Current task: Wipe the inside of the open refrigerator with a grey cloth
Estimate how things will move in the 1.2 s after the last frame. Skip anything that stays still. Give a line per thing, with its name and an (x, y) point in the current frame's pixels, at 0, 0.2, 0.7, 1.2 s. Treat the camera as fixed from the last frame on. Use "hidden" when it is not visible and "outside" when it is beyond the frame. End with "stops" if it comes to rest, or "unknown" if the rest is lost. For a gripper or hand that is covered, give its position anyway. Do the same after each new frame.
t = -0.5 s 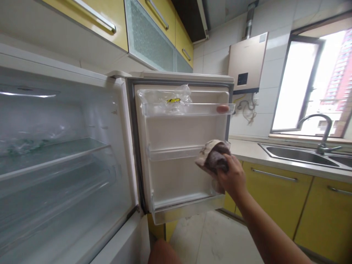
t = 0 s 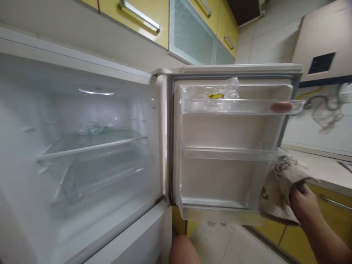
grey patterned cloth: (283, 189) (244, 169) (128, 109) (8, 35)

